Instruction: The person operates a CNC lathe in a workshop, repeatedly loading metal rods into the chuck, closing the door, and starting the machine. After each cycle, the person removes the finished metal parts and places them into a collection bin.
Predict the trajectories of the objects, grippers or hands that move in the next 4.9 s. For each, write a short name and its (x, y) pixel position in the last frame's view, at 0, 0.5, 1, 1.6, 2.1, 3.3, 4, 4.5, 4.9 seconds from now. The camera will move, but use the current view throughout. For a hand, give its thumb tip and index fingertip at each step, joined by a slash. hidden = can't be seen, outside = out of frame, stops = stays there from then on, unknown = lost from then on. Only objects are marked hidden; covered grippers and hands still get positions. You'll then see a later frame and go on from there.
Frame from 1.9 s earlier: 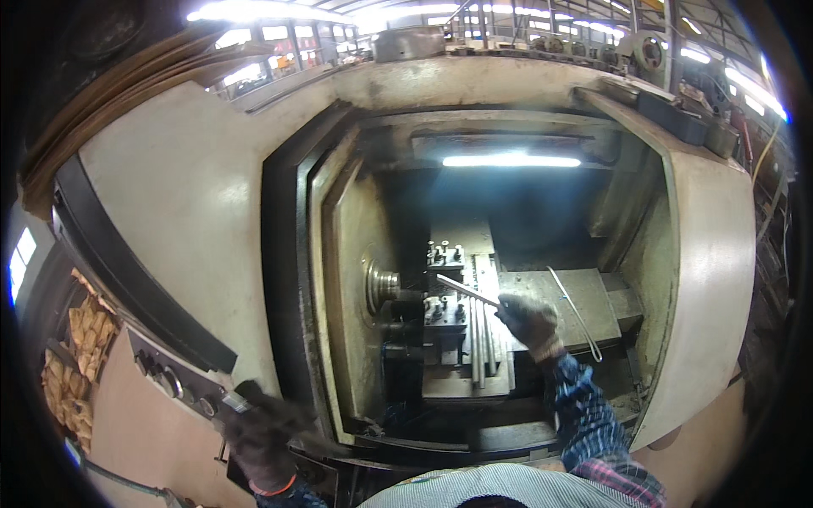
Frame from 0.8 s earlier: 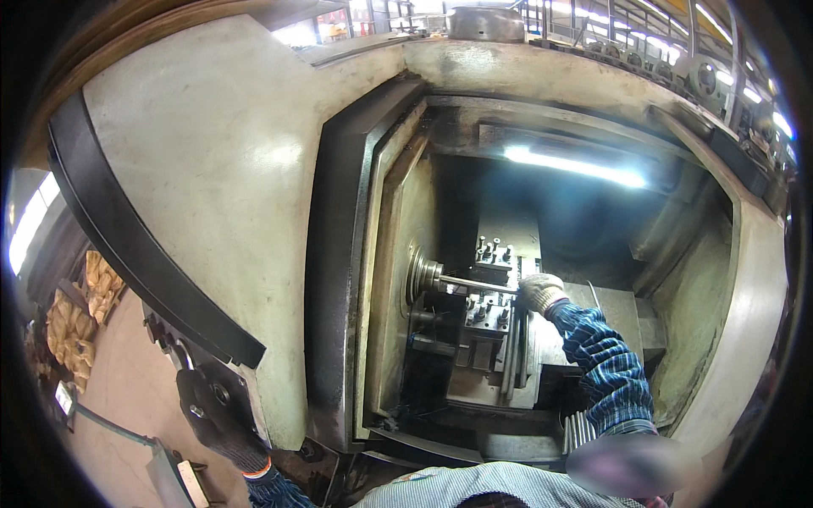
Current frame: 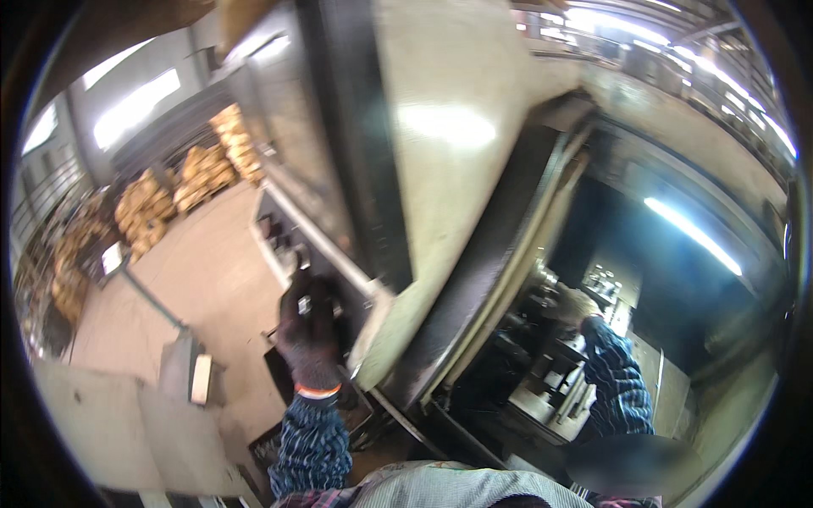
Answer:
steel rod: (304, 306) (338, 326) (371, 385) (295, 467) outside (128, 455) (133, 468) (124, 465) (124, 469)
left hand: (317, 295)/(307, 276) (345, 321)/(330, 288) (377, 375)/(360, 344) (311, 470)/(303, 442) outside/(215, 503) unknown
right hand: (544, 314)/(558, 290) (544, 297)/(564, 275) (544, 292)/(561, 269) (482, 379)/(499, 347) outside (152, 483)/(154, 488) (152, 487)/(154, 493) (144, 487)/(152, 492) (145, 494)/(154, 496)

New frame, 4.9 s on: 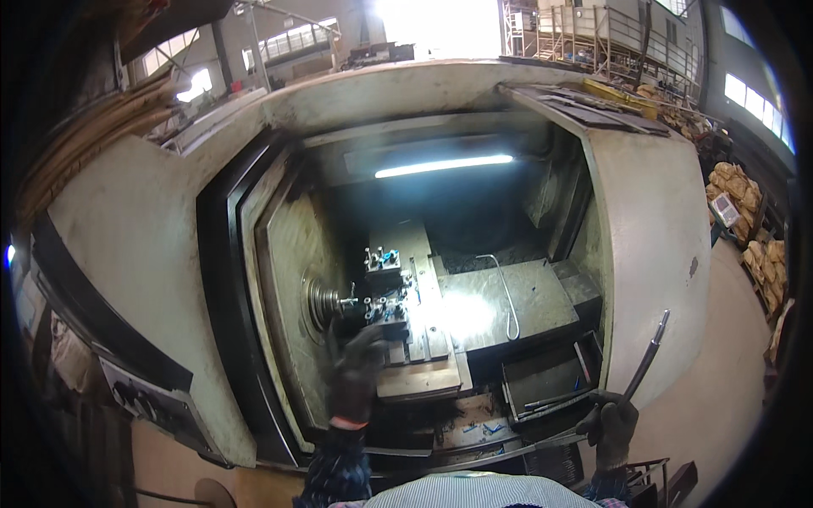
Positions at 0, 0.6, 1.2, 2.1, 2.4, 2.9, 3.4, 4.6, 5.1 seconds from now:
steel rod: (642, 368) (642, 360) (636, 367) (418, 308) (383, 293) (371, 297) (371, 298) (344, 295) (342, 298)
steel rod: (348, 301) (341, 303) (409, 278) (349, 393) (368, 423) (360, 412) (352, 409) (192, 435) (213, 452)
left hand: (377, 351)/(374, 334) (338, 301)/(332, 299) (427, 278)/(422, 277) (343, 390)/(365, 399) (363, 415)/(368, 414) (364, 420)/(372, 430) (365, 426)/(372, 427) (190, 421)/(167, 412) (198, 426)/(184, 420)
right hand: (609, 402)/(596, 397) (607, 400)/(595, 394) (606, 400)/(594, 398) (453, 336)/(455, 324) (409, 296)/(417, 292) (394, 297)/(400, 292) (396, 299)/(395, 293) (357, 317)/(356, 292) (359, 308)/(366, 280)

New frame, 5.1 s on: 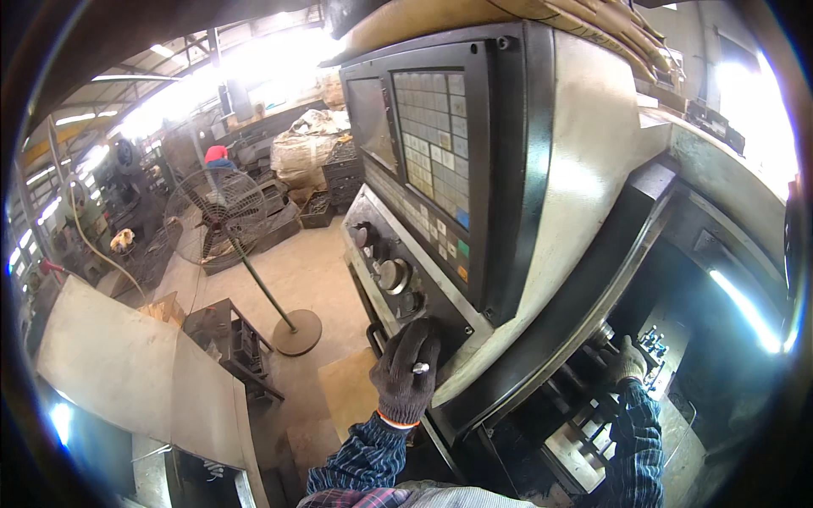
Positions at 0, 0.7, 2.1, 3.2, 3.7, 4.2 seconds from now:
steel rod: (420, 368) (493, 432) outside outside hidden hidden
left hand: (434, 338)/(427, 323) (521, 448)/(537, 444) unknown
right hand: (603, 355)/(626, 340) (577, 415)/(603, 388) outside outside outside outside

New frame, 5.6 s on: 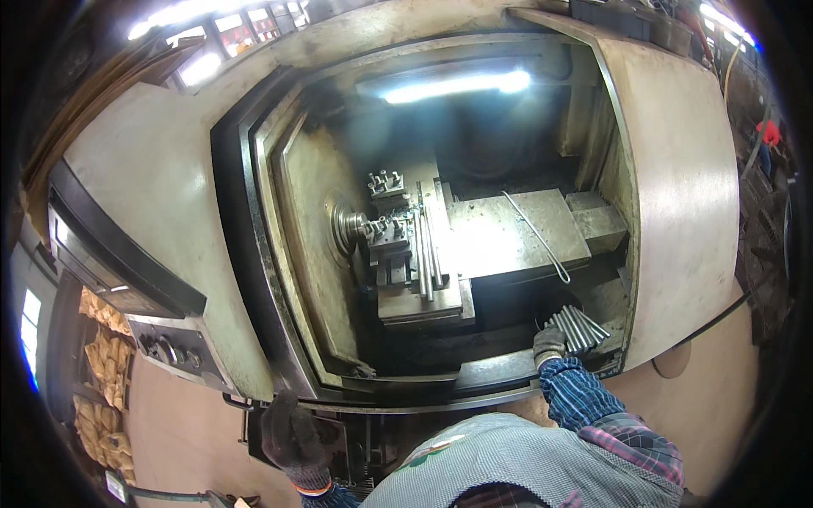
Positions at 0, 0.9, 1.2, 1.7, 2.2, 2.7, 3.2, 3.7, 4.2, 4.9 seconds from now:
steel rod: (367, 229) (367, 229) (367, 229) (367, 229) (367, 229) (378, 227) (385, 226) (431, 194) (232, 376) (192, 406)
steel rod: (544, 333) (549, 341) (528, 301) (488, 306) (488, 317) (532, 343) (542, 359) (525, 327) (417, 213) (383, 225)
left hand: (300, 413)/(290, 399) (333, 342)/(327, 332) (334, 345)/(327, 332) (326, 344)/(319, 333) (409, 302)/(400, 279) (396, 214)/(390, 211) (393, 230)/(391, 228) (500, 197)/(494, 174) (232, 350)/(246, 326) (193, 379)/(177, 370)
right hand: (542, 337)/(546, 336) (548, 363)/(553, 345) (529, 351)/(539, 317) (498, 341)/(498, 328) (489, 354)/(478, 354) (530, 375)/(529, 370) (537, 393)/(536, 388) (530, 357)/(526, 359) (439, 222)/(448, 225) (392, 226)/(401, 222)

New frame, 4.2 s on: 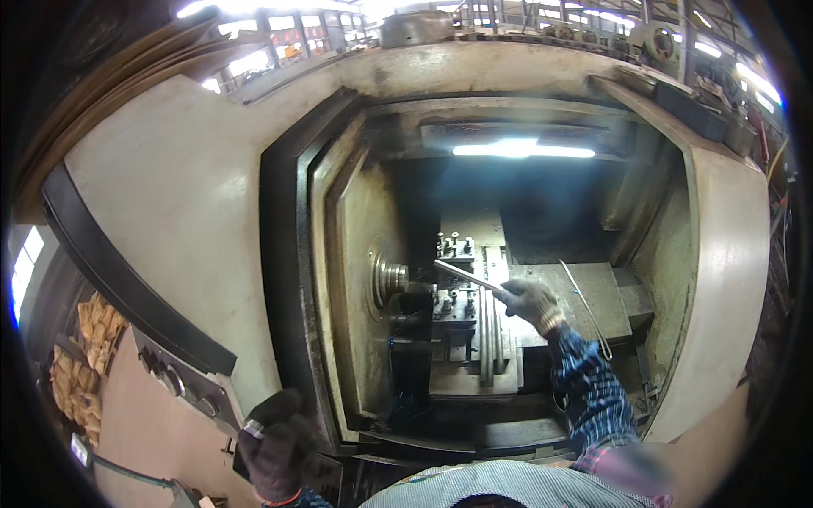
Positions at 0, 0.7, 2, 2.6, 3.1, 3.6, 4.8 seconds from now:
steel rod: (254, 431) (190, 431) (248, 415) (248, 424) (296, 436) outside hidden
steel rod: (474, 278) (430, 280) (420, 267) hidden hidden hidden hidden
left hand: (273, 424)/(286, 392) (202, 416)/(184, 404) (238, 411)/(215, 396) (239, 405)/(205, 376) (291, 443)/(264, 428) outside unknown
right hand: (496, 292)/(502, 294) (441, 283)/(448, 280) (430, 285)/(423, 268) (396, 304)/(376, 270) (395, 295)/(380, 261) (326, 428)/(308, 395) unknown

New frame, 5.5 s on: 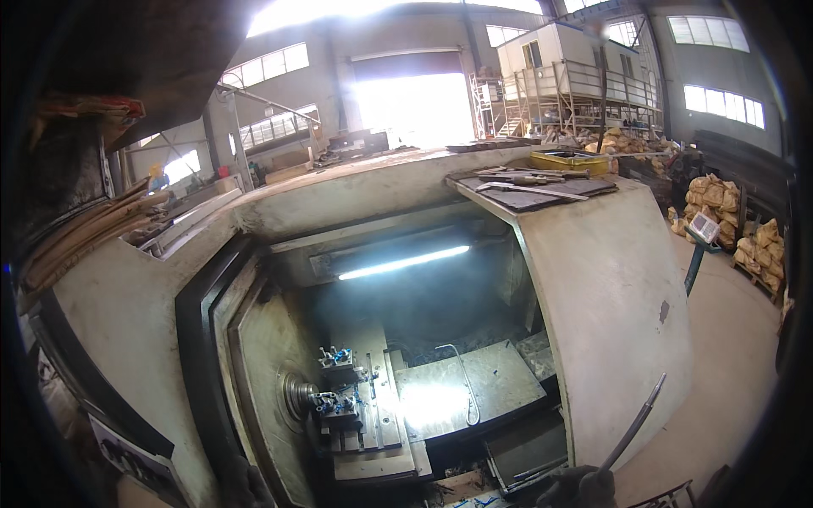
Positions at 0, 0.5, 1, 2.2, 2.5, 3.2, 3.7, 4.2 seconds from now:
steel rod: (630, 434) (626, 435) (632, 433) (634, 429) (623, 442) (617, 443) (613, 440) (441, 425)
steel rod: (321, 399) (321, 399) (321, 399) (321, 399) (321, 399) (329, 394) (382, 363) (180, 491)
left hand: (252, 472)/(241, 463) (256, 472)/(248, 467) (259, 472)/(251, 467) (255, 472)/(245, 462) (340, 444)/(329, 431) (328, 397)/(323, 393) (416, 360)/(419, 350) (185, 487)/(186, 458)
right hand: (589, 476)/(561, 474) (597, 465)/(564, 464) (609, 457)/(575, 461) (604, 458)/(571, 461) (593, 466)/(563, 465) (578, 471)/(553, 470) (564, 474)/(552, 467) (451, 446)/(452, 438)

